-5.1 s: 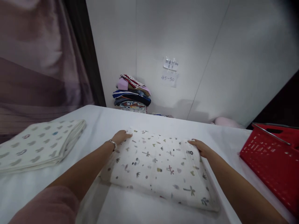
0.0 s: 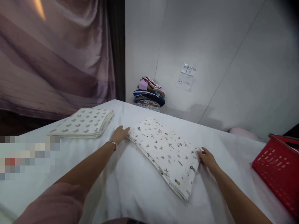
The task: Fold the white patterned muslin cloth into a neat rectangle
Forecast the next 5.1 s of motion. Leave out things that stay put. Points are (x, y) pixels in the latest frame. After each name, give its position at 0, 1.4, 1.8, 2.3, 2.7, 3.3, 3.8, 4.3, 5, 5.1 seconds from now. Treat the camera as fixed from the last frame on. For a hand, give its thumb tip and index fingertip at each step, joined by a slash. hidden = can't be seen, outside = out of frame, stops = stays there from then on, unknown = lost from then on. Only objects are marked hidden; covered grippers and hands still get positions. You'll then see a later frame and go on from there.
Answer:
white muslin cloth with small multicolored print: (165, 151) (173, 139) (173, 139) (174, 137) (172, 135) (171, 136) (172, 136) (172, 137) (174, 141) (173, 141)
right hand: (198, 151)/(201, 148) (203, 161)/(200, 159) (206, 174)/(203, 171) (201, 173)/(201, 172) (203, 170)/(201, 171) (200, 168)/(204, 178) (199, 169)/(204, 173) (202, 170)/(204, 169) (201, 169)/(204, 160) (200, 171)/(200, 162)

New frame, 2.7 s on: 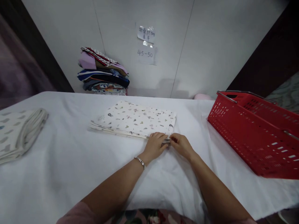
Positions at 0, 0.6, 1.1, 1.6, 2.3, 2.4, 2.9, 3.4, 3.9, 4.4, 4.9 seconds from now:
white muslin cloth with small multicolored print: (137, 119) (137, 120) (137, 120) (137, 120) (141, 124) stops
left hand: (167, 143)/(169, 138) (165, 138)/(166, 138) (165, 138)/(167, 138) (167, 141)/(168, 142) (155, 142)/(159, 140) (153, 142)/(157, 140) (131, 134)/(137, 132) (141, 138)/(144, 137) (143, 139)/(145, 138) (143, 136)/(144, 138) (143, 141)/(144, 140)
right hand: (171, 141)/(170, 143) (170, 140)/(174, 146) (168, 142)/(173, 143) (170, 142)/(173, 139) (169, 141)/(173, 131) (168, 143)/(169, 134) (169, 144)/(166, 143) stops

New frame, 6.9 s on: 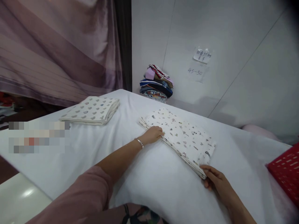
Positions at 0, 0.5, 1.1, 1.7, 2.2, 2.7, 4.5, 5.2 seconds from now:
white muslin cloth with small multicolored print: (181, 136) (182, 138) (183, 138) (183, 138) (182, 139) (182, 138) (184, 142) (184, 142)
left hand: (162, 136)/(163, 137) (160, 137)/(161, 138) (151, 128)/(152, 130) (152, 130)/(153, 131) (151, 129)/(152, 130) (151, 129)/(152, 130) (148, 131)/(148, 133) (145, 131)/(147, 133)

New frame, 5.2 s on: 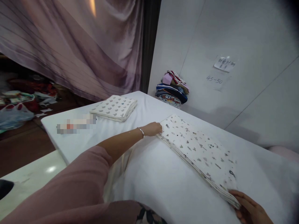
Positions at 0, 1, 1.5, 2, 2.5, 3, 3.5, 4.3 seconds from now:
left hand: (159, 133)/(160, 135) (157, 134)/(158, 135) (158, 133)/(158, 135) (158, 133)/(158, 135) (159, 129)/(159, 131) (157, 132)/(158, 133) (156, 132)/(159, 133) (161, 141)/(165, 141)
right hand: (235, 192)/(229, 192) (235, 193)/(229, 192) (235, 192)/(229, 191) (235, 193)/(230, 191) (235, 194)/(230, 192) (235, 194)/(229, 192) (236, 194)/(230, 192) (252, 211)/(242, 205)

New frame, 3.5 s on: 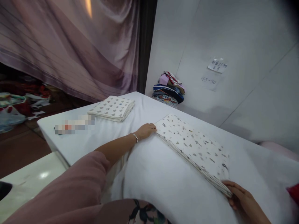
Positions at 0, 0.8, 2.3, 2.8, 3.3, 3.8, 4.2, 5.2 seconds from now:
white muslin cloth with small multicolored print: (192, 147) (196, 149) (195, 146) (194, 146) (194, 149) (188, 148) (186, 146) (183, 146)
left hand: (153, 131)/(156, 132) (159, 139)/(162, 139) (185, 159)/(186, 159) (184, 159)/(186, 159) (167, 146)/(175, 147) (161, 148)/(167, 152) stops
right hand: (228, 184)/(223, 183) (241, 198)/(233, 194) (243, 197)/(236, 195) (242, 199)/(234, 195) (238, 197)/(231, 196) (238, 203)/(233, 203) (235, 166)/(235, 167) (215, 143)/(220, 139)

